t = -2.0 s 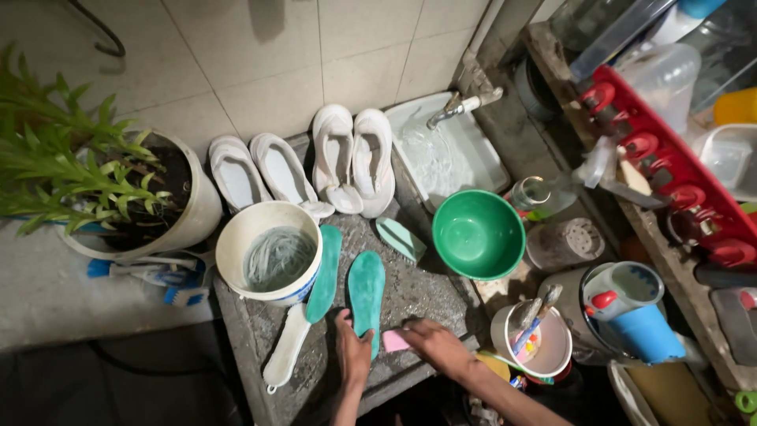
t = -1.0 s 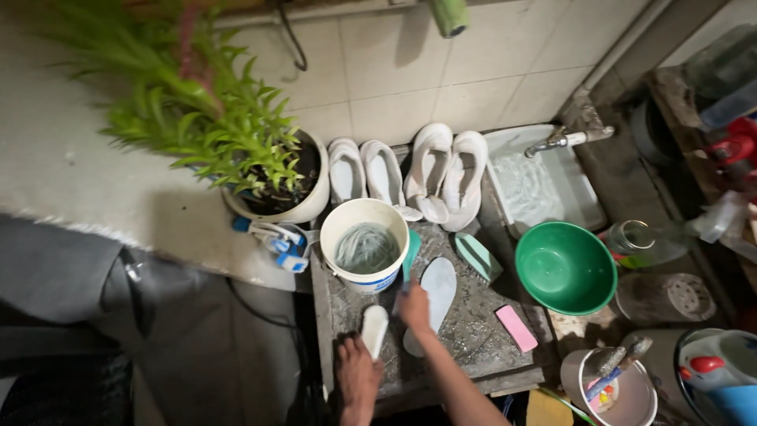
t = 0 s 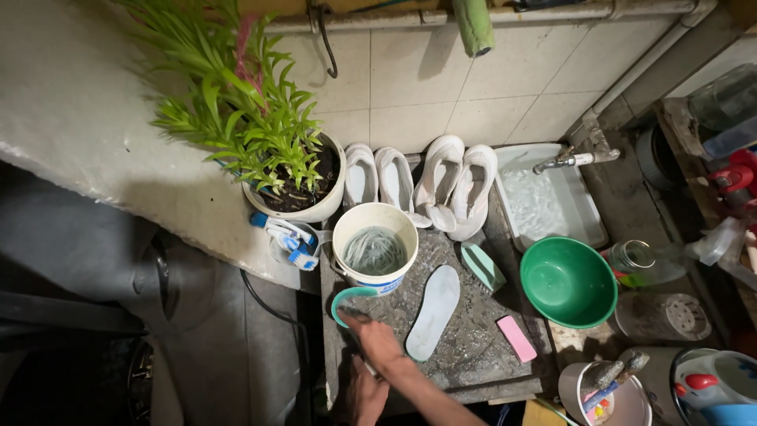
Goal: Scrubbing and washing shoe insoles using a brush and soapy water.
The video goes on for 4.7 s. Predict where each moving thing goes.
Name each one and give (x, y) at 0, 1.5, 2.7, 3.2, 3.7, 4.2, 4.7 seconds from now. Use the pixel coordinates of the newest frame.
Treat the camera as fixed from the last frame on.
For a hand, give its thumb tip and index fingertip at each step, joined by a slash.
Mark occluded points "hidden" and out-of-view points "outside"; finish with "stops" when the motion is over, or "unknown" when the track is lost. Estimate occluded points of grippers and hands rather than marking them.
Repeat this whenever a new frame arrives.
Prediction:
blue and white scrub brush: (370, 368) (486, 316) (498, 351) (523, 342) (482, 312) (468, 289) (449, 331)
mint green scrub brush: (481, 266) (472, 255) (594, 346) (614, 333) stops
left hand: (393, 369)/(353, 354) (497, 260)/(484, 264) (615, 363)/(605, 358) (602, 358)/(618, 337) (449, 349)/(433, 318) (448, 353)/(424, 306) (442, 355)/(423, 298)
right hand: (367, 340)/(342, 305) (485, 321)/(496, 319) (480, 395)/(459, 381) (542, 348)/(520, 331) (484, 321)/(487, 298) (456, 300)/(462, 273) (448, 325)/(450, 295)

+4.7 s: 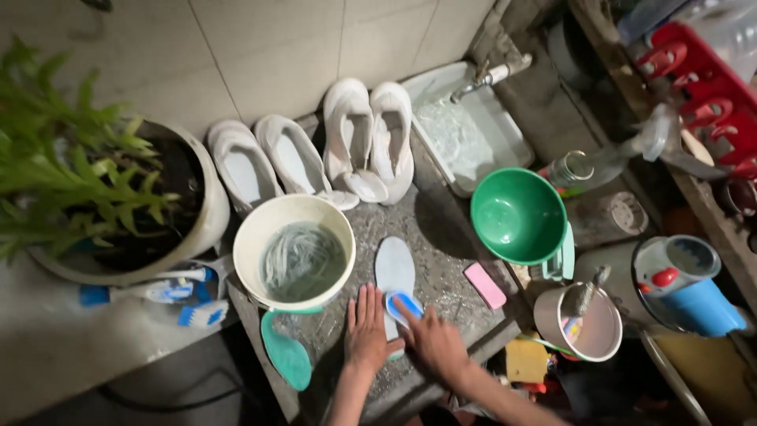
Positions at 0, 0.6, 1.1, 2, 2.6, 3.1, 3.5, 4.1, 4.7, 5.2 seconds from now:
blue and white scrub brush: (409, 315) (403, 252) (398, 278) (404, 243) (404, 241) (410, 244) (407, 240) (410, 240) (405, 240) (422, 275)
right hand: (406, 310)/(401, 278) (392, 263)/(395, 232) (388, 291)/(387, 263) (395, 259)/(397, 227) (395, 248)/(398, 219) (401, 256)/(400, 224) (400, 252)/(398, 224) (395, 258)/(390, 230) (398, 248)/(396, 221) (411, 286)/(410, 253)

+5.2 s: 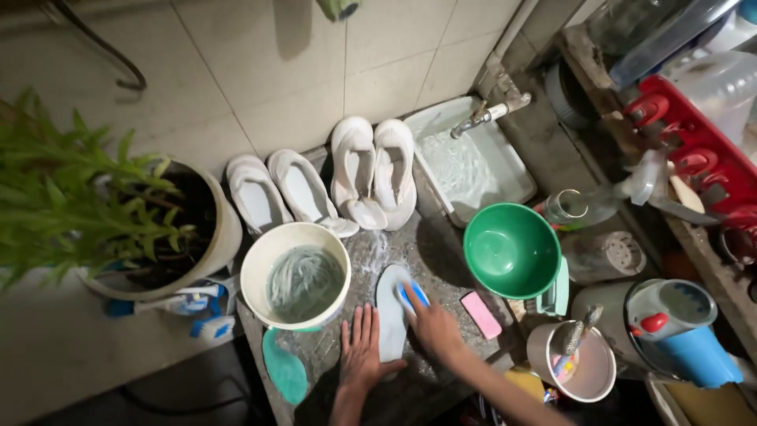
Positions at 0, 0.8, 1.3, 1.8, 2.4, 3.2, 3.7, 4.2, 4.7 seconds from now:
blue and white scrub brush: (418, 304) (409, 343) (408, 290) (403, 282) (395, 358) (397, 365) (398, 350) (405, 325) (401, 321)
left hand: (405, 367)/(369, 310) (398, 367)/(369, 310) (397, 369)/(369, 310) (396, 367)/(368, 308) (388, 375)/(347, 334) (397, 377)/(355, 335) (395, 375)/(347, 331) (400, 382)/(349, 331) (397, 381)/(347, 332)
right hand: (406, 314)/(407, 281) (397, 353)/(396, 317) (397, 295)/(405, 266) (393, 289)/(397, 258) (390, 365)/(379, 332) (398, 363)/(390, 339) (408, 351)/(393, 329) (409, 346)/(387, 320) (401, 350)/(384, 325)

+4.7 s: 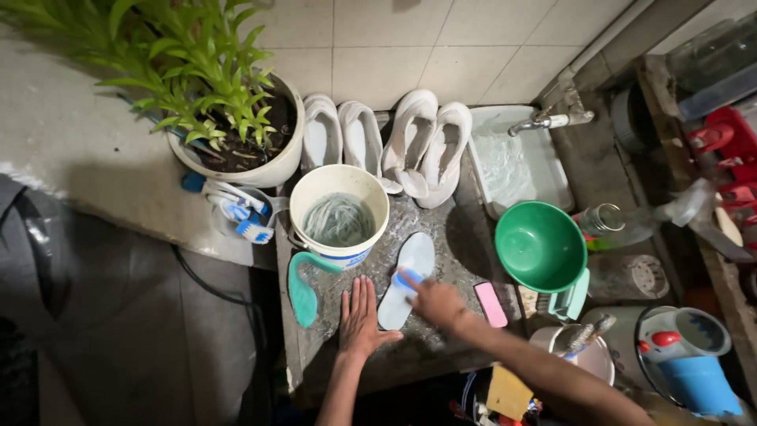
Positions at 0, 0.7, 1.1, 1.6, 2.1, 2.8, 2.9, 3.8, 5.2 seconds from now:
teal and gray insole: (406, 280) (409, 290) (420, 267) (439, 223) (433, 211) (405, 275) (404, 283) (400, 276) (397, 270)
blue and white scrub brush: (416, 285) (449, 282) (464, 269) (475, 260) (475, 260) (475, 260) (458, 263) (414, 271) (410, 263)
left hand: (400, 338)/(365, 281) (426, 267)/(416, 230) (424, 226)/(424, 216) (415, 218)/(412, 204) (420, 221)/(417, 210) (406, 313)/(378, 293) (405, 320)/(376, 291) (414, 318)/(385, 273) (393, 298)/(379, 258)
right hand: (409, 313)/(399, 286) (443, 289)/(459, 268) (457, 280)/(467, 254) (545, 118)/(541, 116) (562, 114)/(558, 111) (444, 263)/(460, 238) (453, 277)/(474, 257) (409, 281)/(406, 251) (400, 268)/(400, 242)

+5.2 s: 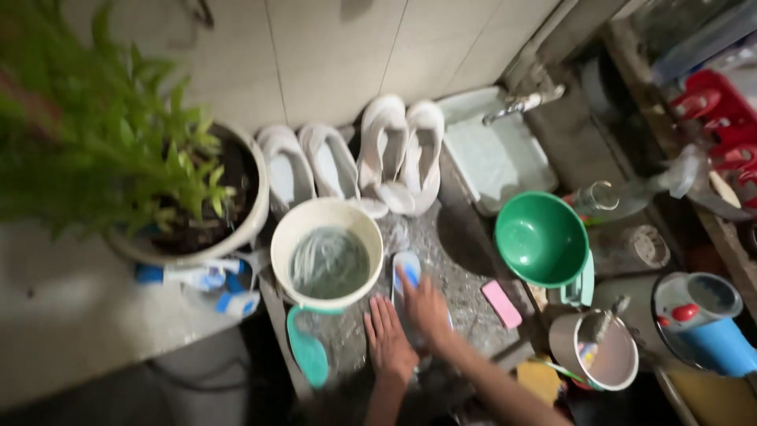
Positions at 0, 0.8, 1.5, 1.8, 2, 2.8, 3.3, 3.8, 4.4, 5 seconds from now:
blue and white scrub brush: (415, 286) (415, 298) (419, 301) (427, 319) (424, 270) (417, 257) (440, 269) (446, 293) (454, 304) (456, 295)
left hand: (406, 327)/(385, 292) (433, 340)/(383, 296) (433, 344)/(384, 300) (430, 343)/(386, 298) (441, 343)/(384, 297) (425, 341)/(401, 309) (417, 334)/(410, 314) (411, 289)/(410, 267) (399, 297)/(388, 275) (392, 368)/(397, 341)
right hand: (405, 292)/(400, 265) (395, 301)/(394, 270) (401, 307)/(394, 275) (406, 309)/(405, 277) (405, 268)/(412, 241) (397, 256)/(401, 229) (431, 270)/(445, 241) (441, 291)/(454, 265) (452, 304)/(464, 275) (436, 363)/(421, 335)

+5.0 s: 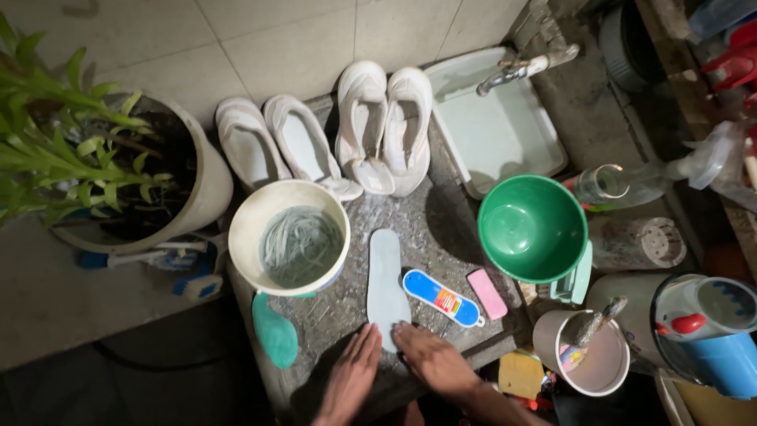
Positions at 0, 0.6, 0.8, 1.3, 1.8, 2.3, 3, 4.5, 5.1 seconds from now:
teal and gray insole: (386, 288) (385, 288) (384, 282) (386, 276) (391, 288) (390, 283) (391, 310) (398, 283) (399, 268)
blue and white scrub brush: (442, 298) (442, 298) (442, 298) (442, 298) (442, 298) (442, 298) (442, 298) (442, 298) (440, 264)
left hand: (368, 360)/(375, 333) (388, 349)/(385, 320) (389, 330)/(386, 303) (387, 297)/(387, 269) (383, 252)/(381, 231) (380, 264)/(372, 240) (366, 320)/(362, 295) (397, 280)/(394, 253) (424, 301)/(391, 271)
right hand: (412, 359)/(397, 330) (400, 367)/(396, 332) (399, 343)/(394, 312) (401, 306)/(394, 273) (393, 262)/(388, 232) (404, 276)/(402, 248) (430, 333)/(418, 323) (405, 281)/(398, 252) (427, 286)/(445, 249)

